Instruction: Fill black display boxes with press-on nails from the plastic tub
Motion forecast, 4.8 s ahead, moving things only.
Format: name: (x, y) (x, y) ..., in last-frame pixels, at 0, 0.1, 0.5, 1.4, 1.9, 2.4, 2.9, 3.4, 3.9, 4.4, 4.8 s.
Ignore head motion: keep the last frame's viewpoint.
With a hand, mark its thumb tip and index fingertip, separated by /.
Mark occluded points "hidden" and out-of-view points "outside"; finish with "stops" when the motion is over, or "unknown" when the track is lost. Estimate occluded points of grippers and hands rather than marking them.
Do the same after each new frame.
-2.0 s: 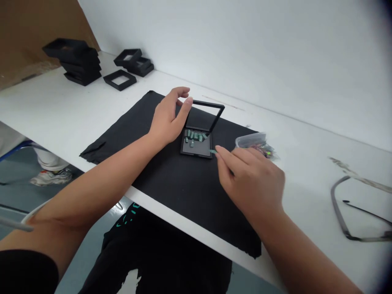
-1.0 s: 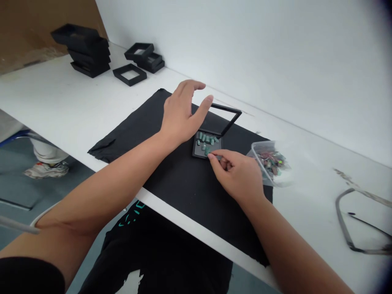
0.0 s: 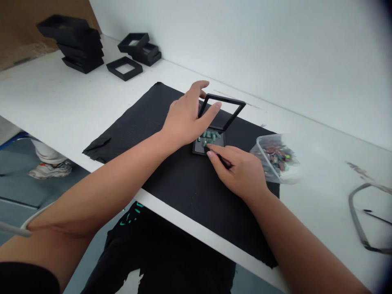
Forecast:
clear plastic tub of press-on nails: (276, 158) (276, 158) (274, 158) (266, 183) stops
green press-on nail: hidden hidden hidden hidden hidden hidden hidden (260, 182) (273, 187) (270, 184) (267, 179)
left hand: (219, 105)/(212, 86) (218, 105)/(211, 86) (222, 89)/(219, 75) (262, 194)/(246, 189) (253, 191)/(236, 191) (251, 185)/(240, 189) (251, 186)/(241, 188) (251, 187)/(251, 181) (262, 188)/(263, 178) (273, 188)/(270, 181) (270, 181)/(274, 186)
right hand: (212, 153)/(207, 147) (212, 154)/(208, 145) (273, 150)/(266, 145) (274, 183)/(273, 178) (263, 191)/(260, 186) (262, 195)/(253, 184) (252, 191)/(248, 193) (265, 184)/(259, 183) (274, 189)/(267, 186) (266, 186)/(262, 182) (259, 185)/(258, 185)

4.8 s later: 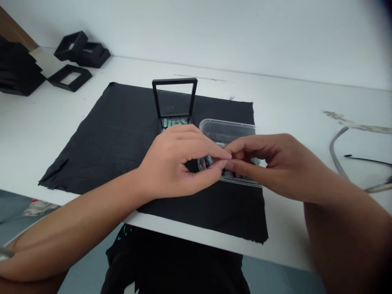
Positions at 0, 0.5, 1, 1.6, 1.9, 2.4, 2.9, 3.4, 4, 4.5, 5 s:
clear plastic tub of press-on nails: (230, 155) (230, 155) (230, 155) (251, 140) (253, 135) stops
green press-on nail: (228, 159) (223, 154) (232, 148) (194, 121) (222, 146) (222, 148) (221, 152) hidden hidden hidden hidden
left hand: (227, 160)/(233, 165) (214, 150)/(230, 157) (213, 144)/(230, 154) (192, 120)/(205, 112) (206, 143)/(221, 144) (209, 143)/(233, 129) (209, 145)/(237, 136) (218, 160)/(241, 153) (221, 151)/(251, 136) (211, 151)/(243, 137) (200, 149)/(240, 137)
right hand: (223, 167)/(224, 167) (227, 155)/(223, 156) (235, 147)/(230, 150) (267, 119)/(270, 120) (223, 143)/(222, 138) (214, 153)/(204, 147) (224, 153)/(211, 141) (215, 166)/(209, 168) (208, 156)/(209, 170) (208, 154)/(207, 166) (204, 156)/(200, 155)

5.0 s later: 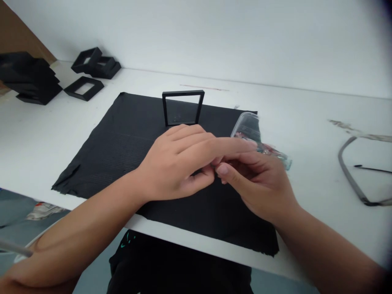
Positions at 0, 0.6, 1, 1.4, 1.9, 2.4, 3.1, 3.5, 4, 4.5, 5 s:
clear plastic tub of press-on nails: (257, 143) (257, 143) (257, 143) (257, 143) (272, 145) (291, 218) (287, 212) (288, 214) (279, 205) (266, 202) (260, 198)
green press-on nail with gold ornament: hidden hidden hidden hidden hidden hidden hidden (278, 210) (319, 193) (303, 181) outside
left hand: (210, 159)/(251, 149) (187, 121)/(199, 104) (190, 130)/(202, 117) (192, 128)/(192, 134) (195, 142)/(198, 146) (253, 225)/(247, 209) (252, 227)/(238, 212) (249, 219)/(238, 206) (243, 205)/(234, 200) (240, 196)/(238, 192) (237, 193)/(237, 191)
right hand: (214, 165)/(211, 164) (196, 144)/(196, 142) (193, 146)/(195, 146) (197, 146)/(197, 146) (278, 165)/(283, 149) unknown

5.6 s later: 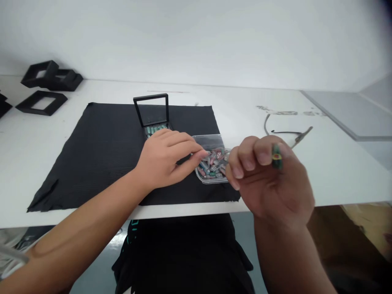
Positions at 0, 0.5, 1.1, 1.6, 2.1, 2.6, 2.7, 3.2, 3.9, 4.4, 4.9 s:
clear plastic tub of press-on nails: (214, 161) (214, 161) (214, 161) (214, 161) (214, 161) (214, 161) (214, 161) (214, 161) (216, 137) (213, 123) (213, 123)
green press-on nail with gold ornament: (276, 156) (217, 165) (217, 168) (216, 164) (215, 168) (216, 164) (217, 164) (214, 170) (190, 142) (193, 141) (194, 144)
left hand: (205, 155)/(200, 155) (228, 182)/(230, 160) (225, 181)/(228, 162) (226, 176)/(212, 174) (225, 179)/(218, 168) (225, 177)/(223, 164) (224, 178)/(223, 165) (224, 189)/(220, 160) (199, 153)/(203, 130) (194, 148)/(191, 137) (198, 155)/(198, 140)
right hand: (278, 137)/(266, 167) (222, 158)/(205, 167) (213, 167)/(202, 169) (213, 164)/(206, 167) (212, 165)/(205, 167) (215, 164)/(207, 167) (214, 164)/(207, 170) (216, 166)/(209, 174) (231, 152)/(231, 149) (185, 145)/(187, 152) (190, 151)/(187, 152)

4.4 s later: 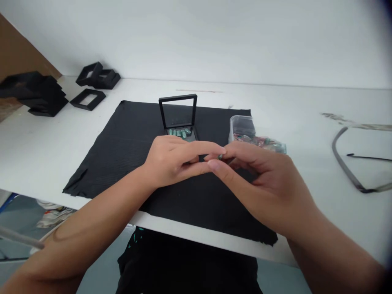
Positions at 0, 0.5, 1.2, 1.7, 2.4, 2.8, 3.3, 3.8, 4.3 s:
green press-on nail with gold ornament: (220, 157) (221, 162) (222, 171) (225, 173) (229, 175) (228, 182) (231, 182) (229, 183) (227, 184)
left hand: (221, 167)/(218, 151) (224, 177)/(227, 157) (235, 196)/(226, 166) (232, 174)/(248, 155) (230, 175)/(250, 166) (228, 175)/(258, 164) (230, 176)/(264, 169) (232, 180)/(268, 175) (228, 177)/(257, 173)
right hand: (209, 161)/(210, 168) (214, 171)/(209, 172) (219, 173)/(221, 192) (225, 176)/(225, 194) (225, 178)/(239, 203) (227, 181)/(211, 193) (228, 178)/(231, 202) (230, 181)/(228, 200) (226, 180)/(224, 201)

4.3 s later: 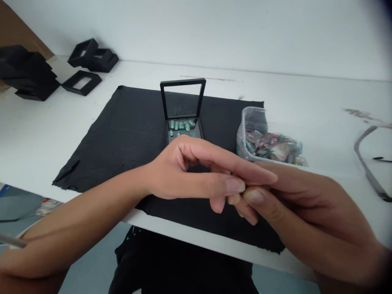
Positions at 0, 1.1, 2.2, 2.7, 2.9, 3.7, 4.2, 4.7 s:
green press-on nail with gold ornament: (243, 192) (236, 163) (198, 128) (199, 136) (199, 136) (197, 134) (200, 133) (197, 138)
left hand: (246, 184)/(290, 182) (140, 56)/(190, 94) (116, 73)/(158, 117) (135, 66)/(178, 116) (158, 80)/(184, 122) (169, 76)/(185, 120) (168, 86)/(182, 125) (154, 79)/(153, 106)
right hand: (241, 186)/(237, 211) (235, 162)/(221, 168) (198, 128)/(199, 132) (199, 133)/(202, 137) (198, 132)/(204, 138) (197, 133)/(206, 139) (201, 127)/(206, 140) (203, 129)/(200, 140)

